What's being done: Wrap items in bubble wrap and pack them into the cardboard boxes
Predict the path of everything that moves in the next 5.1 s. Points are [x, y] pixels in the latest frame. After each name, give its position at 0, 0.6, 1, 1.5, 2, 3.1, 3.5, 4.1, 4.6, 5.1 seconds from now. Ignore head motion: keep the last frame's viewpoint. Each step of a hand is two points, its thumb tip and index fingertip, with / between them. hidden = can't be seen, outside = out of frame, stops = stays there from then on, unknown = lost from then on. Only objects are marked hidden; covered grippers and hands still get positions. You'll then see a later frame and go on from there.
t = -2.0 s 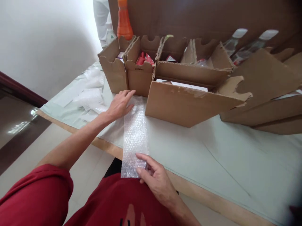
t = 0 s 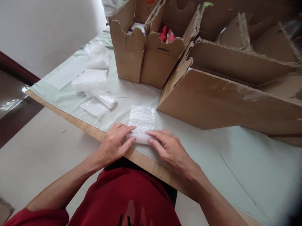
long bubble wrap strip: [142, 126] [140, 128] [162, 156] outside [287, 91] [284, 118] stops
smartphone in red case: outside outside outside outside outside outside outside outside [288, 222] [243, 175]
left hand: [132, 136]/[136, 128] [134, 140]/[134, 128] [159, 161]/[166, 155] [168, 138]/[172, 134] [167, 142]/[176, 140] unknown
right hand: [151, 137]/[146, 133] [149, 136]/[144, 131] [167, 162]/[167, 141] unknown

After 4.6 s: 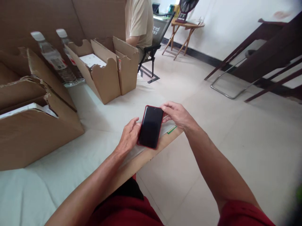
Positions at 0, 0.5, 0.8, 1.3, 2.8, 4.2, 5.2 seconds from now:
long bubble wrap strip: [49, 110] [49, 110] [49, 110] [49, 110] [49, 110] [49, 110] [99, 131]
cardboard box with white carton: [33, 129] [33, 129] [33, 129] [33, 129] [33, 129] [33, 129] [88, 133]
smartphone in red case: [151, 127] [120, 129] [117, 128] [117, 129] [115, 129] [153, 109] [116, 105]
left hand: [141, 122]/[141, 118] [106, 126]/[119, 125] [102, 126]/[117, 124] [106, 126]/[115, 124] [105, 125]/[121, 126] [92, 176]/[104, 167] [50, 147]/[51, 133]
right hand: [158, 107]/[161, 110] [127, 108]/[124, 109] [129, 125]/[123, 123] [134, 125]/[128, 124] [130, 145]/[127, 143] [159, 108]/[162, 111] unknown

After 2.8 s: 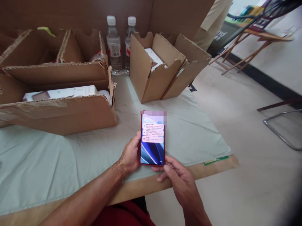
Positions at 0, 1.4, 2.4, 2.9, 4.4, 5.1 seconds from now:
long bubble wrap strip: [104, 96] [104, 96] [147, 143] [155, 131] hidden hidden
cardboard box with white carton: [61, 104] [61, 104] [112, 136] [139, 115] [131, 77] [87, 51]
smartphone in red case: [153, 139] [200, 131] [186, 122] stops
left hand: [141, 129]/[155, 135] [123, 184]/[131, 175] [90, 132]/[92, 117] [131, 155]/[118, 124] [126, 143]/[129, 121] [128, 142]/[132, 127]
right hand: [164, 163]/[156, 156] [208, 133]/[208, 135] unknown

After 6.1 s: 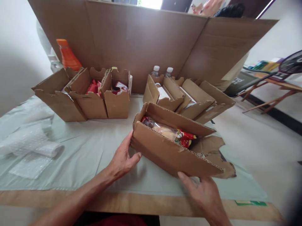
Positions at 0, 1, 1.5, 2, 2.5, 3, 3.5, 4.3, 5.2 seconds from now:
cardboard box with red and clear snack bag: [175, 143] [146, 124] [133, 116] [137, 115] stops
curled bubble wrap sheet: [38, 158] [38, 158] [38, 158] [38, 158] [44, 154] [121, 167] [124, 170] [126, 166] [126, 171]

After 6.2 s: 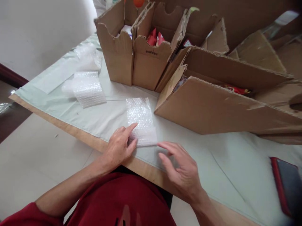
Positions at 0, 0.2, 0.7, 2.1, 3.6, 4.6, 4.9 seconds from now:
cardboard box with red and clear snack bag: [222, 97] [222, 97] [222, 97] [222, 97] [196, 137] [239, 140] [280, 127]
curled bubble wrap sheet: [141, 122] [139, 121] [140, 130] [226, 151] [213, 150] [229, 155] hidden
left hand: [133, 137]/[137, 124] [133, 137]/[136, 121] [132, 139]/[136, 129] [184, 142]/[186, 112] [140, 138]/[131, 109] unknown
right hand: [162, 150]/[157, 141] [149, 143]/[143, 137] [153, 141]/[148, 135] [251, 166]/[237, 158] [229, 164]/[230, 136] [235, 170]/[235, 152] [239, 154]/[232, 148]

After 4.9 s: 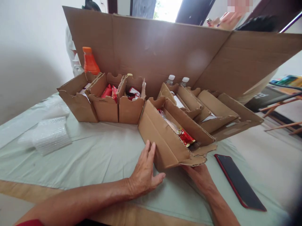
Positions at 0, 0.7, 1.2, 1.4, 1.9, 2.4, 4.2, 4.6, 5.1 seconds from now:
cardboard box with red and clear snack bag: [174, 135] [157, 108] [155, 100] stops
cardboard box with maroon item and packet: [132, 100] [132, 100] [132, 100] [132, 100] [128, 104] [159, 129] stops
bubble wrap sheet: [51, 135] [51, 135] [51, 135] [51, 135] [51, 135] [51, 135] [51, 142] [100, 196] [108, 199]
left hand: [160, 174]/[154, 143] [145, 130]/[140, 119] [145, 136]/[140, 122] [136, 168]/[143, 153] [113, 185]/[118, 173] [113, 176]/[106, 149] [47, 148]/[45, 136] [87, 225]/[101, 196] outside/[89, 204]
right hand: [177, 160]/[177, 156] [161, 134]/[159, 136] [151, 139]/[150, 127] [150, 130]/[148, 120] [139, 114]/[136, 115] [214, 198]/[227, 172] [138, 183]/[133, 170] [112, 207]/[100, 190] [127, 218]/[112, 207]

